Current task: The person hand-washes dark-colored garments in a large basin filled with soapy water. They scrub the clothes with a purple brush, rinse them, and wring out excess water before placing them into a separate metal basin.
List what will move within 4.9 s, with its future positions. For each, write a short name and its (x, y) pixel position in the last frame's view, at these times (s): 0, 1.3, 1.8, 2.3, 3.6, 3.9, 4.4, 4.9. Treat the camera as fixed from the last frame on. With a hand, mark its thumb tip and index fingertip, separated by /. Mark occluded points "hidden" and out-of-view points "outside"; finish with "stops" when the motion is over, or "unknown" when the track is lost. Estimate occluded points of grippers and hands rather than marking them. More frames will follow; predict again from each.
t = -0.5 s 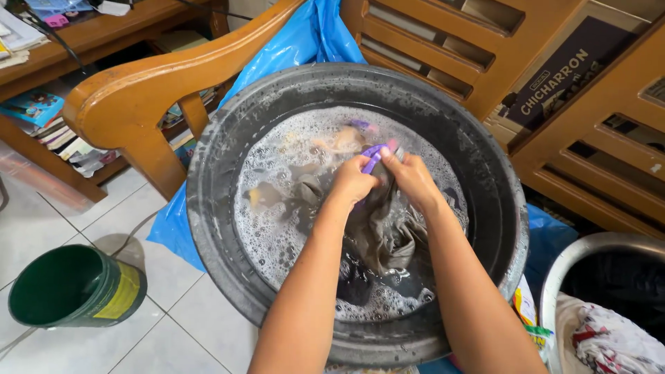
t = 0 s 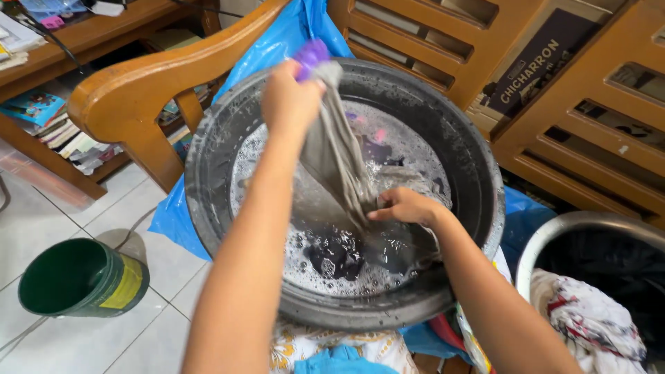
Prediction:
purple scrub brush: (310, 58) (389, 173) (378, 175) (378, 179) (272, 115) (443, 202) (437, 199) (438, 205)
gray garment: (341, 161) (400, 203) (404, 206) (402, 209) (363, 190) (355, 187) (352, 184) (350, 184)
left hand: (320, 88)/(306, 77) (389, 168)/(385, 181) (380, 174)/(376, 178) (379, 188)/(374, 173) (317, 105)/(303, 91) (435, 202)/(432, 193) (429, 199)/(423, 190) (426, 205)/(421, 191)
right hand: (373, 218)/(384, 216) (455, 217)/(459, 215) (453, 219)/(457, 215) (452, 220)/(457, 218) (456, 200)/(459, 197) (466, 219)/(466, 212) stops

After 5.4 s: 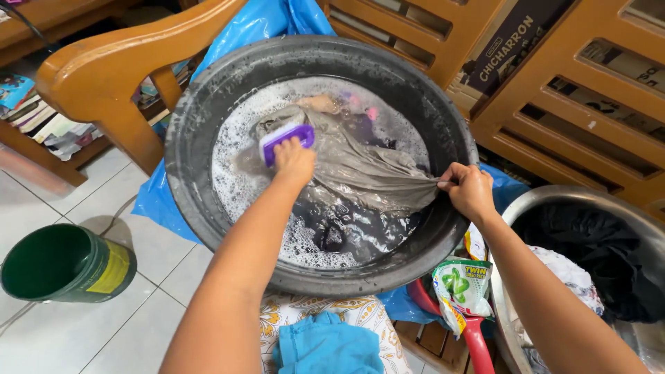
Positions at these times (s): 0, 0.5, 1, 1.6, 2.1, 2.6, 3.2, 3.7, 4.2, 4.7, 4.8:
purple scrub brush: (287, 139) (205, 11) (245, 77) (267, 139) (306, 151) (324, 132) (394, 163) (271, 118) (247, 87) (396, 158) (372, 159)
gray garment: (351, 166) (335, 144) (324, 162) (326, 163) (349, 169) (350, 165) (317, 160) (335, 166) (349, 169) (321, 163) (318, 163)
left hand: (306, 159)/(308, 156) (236, 48)/(237, 45) (271, 101)/(277, 80) (294, 153)/(293, 136) (341, 138)/(339, 146) (348, 145)/(344, 142) (374, 167)/(370, 151) (294, 131)/(286, 117) (249, 102)/(249, 95) (386, 165)/(381, 141) (370, 159)/(365, 157)
right hand: (441, 184)/(445, 180) (452, 136)/(453, 135) (378, 167)/(382, 179) (379, 157)/(371, 156) (422, 180)/(415, 168) (421, 181)/(415, 168) (423, 176)/(416, 161) (415, 170)/(410, 174) (452, 141)/(437, 137) (415, 174)/(405, 170) (418, 176)/(408, 171)

